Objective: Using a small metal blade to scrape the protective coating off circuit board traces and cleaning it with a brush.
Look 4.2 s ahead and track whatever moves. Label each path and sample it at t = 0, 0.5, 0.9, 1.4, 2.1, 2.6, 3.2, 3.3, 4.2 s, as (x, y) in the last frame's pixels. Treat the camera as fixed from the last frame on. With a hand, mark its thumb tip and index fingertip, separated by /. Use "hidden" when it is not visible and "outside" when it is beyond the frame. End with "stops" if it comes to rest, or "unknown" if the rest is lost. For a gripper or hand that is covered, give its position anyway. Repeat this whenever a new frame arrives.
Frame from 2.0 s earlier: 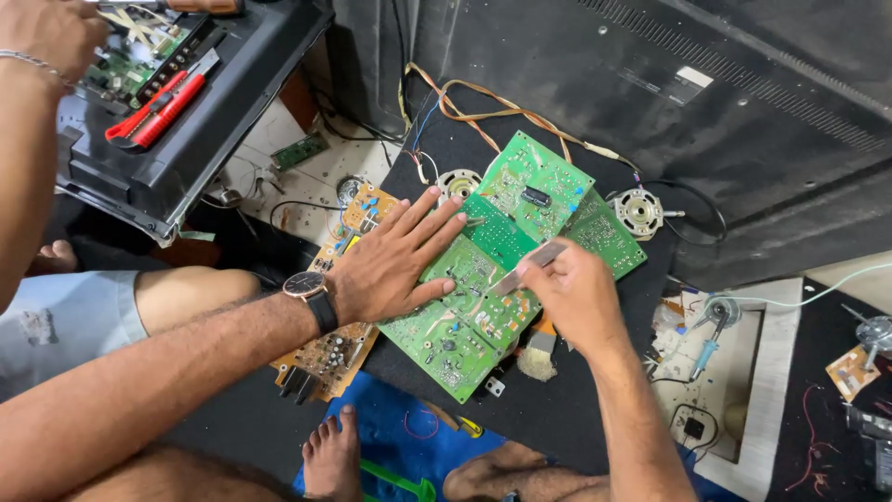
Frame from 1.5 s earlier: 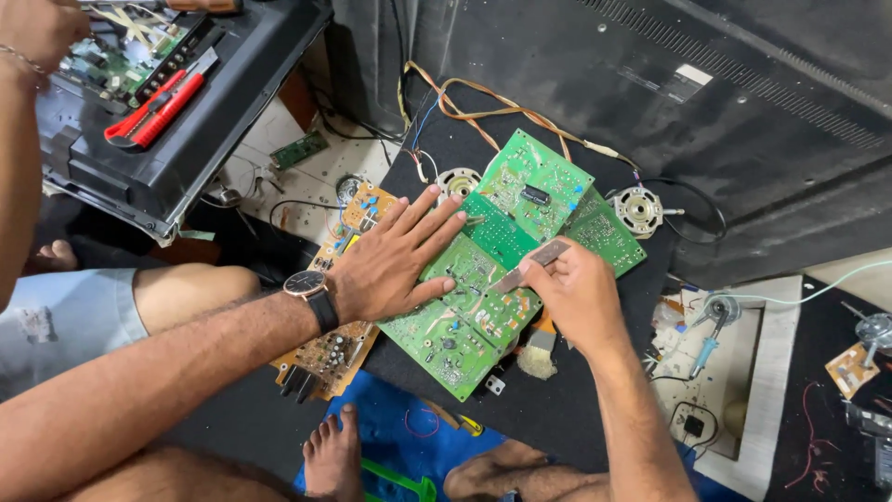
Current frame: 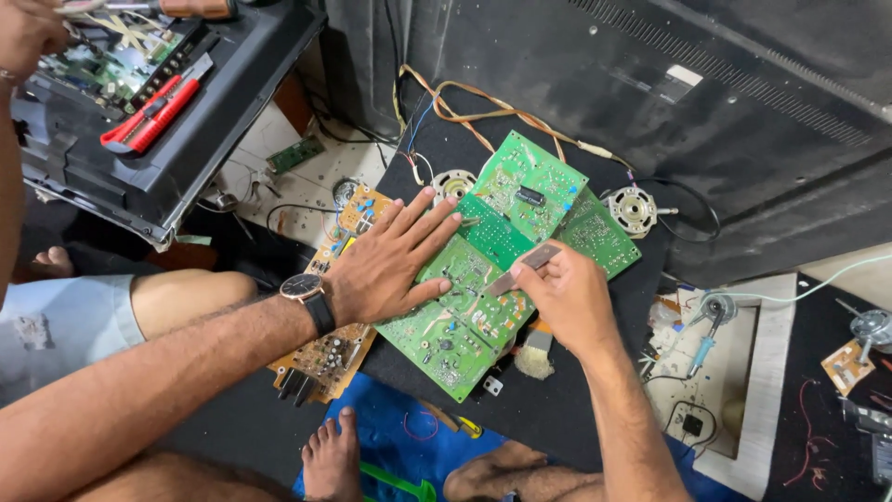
small flat metal blade: (521, 271) (512, 276) (523, 266) (525, 268) (520, 269) (511, 274) (504, 281) stops
right hand: (517, 269)/(517, 270) (511, 279)/(510, 277) (519, 266)/(520, 264) (519, 271)/(518, 269) (514, 275)/(514, 271) (501, 277)/(503, 272) (501, 283)/(498, 279) (495, 288)/(491, 287) (496, 287)/(492, 279)

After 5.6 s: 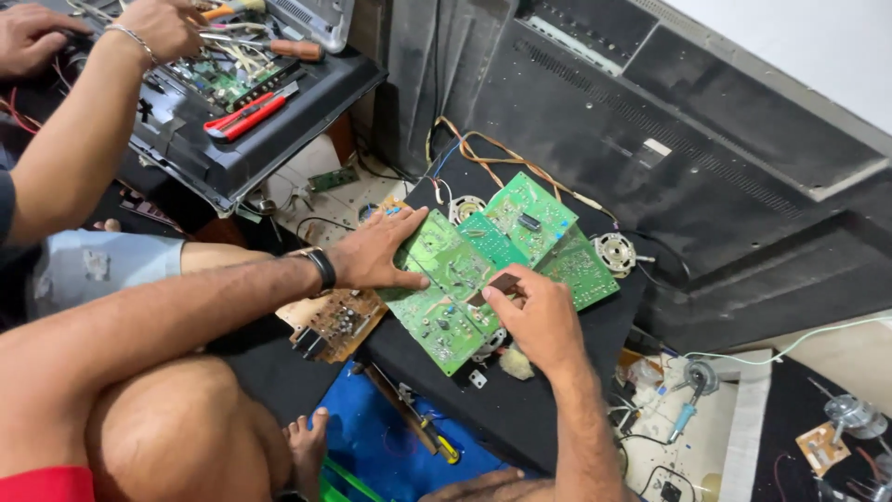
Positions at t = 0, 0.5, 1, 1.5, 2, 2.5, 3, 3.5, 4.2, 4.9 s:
small flat metal blade: (493, 289) (474, 249) (467, 259) (464, 263) stops
left hand: (424, 288)/(421, 209) (406, 254)/(395, 190) (404, 258)/(398, 187) (403, 261)/(395, 190) (404, 264)/(396, 195) stops
right hand: (491, 299)/(486, 293) (472, 252)/(471, 250) (464, 260)/(468, 261) (461, 263)/(462, 264) (457, 260)/(455, 261) stops

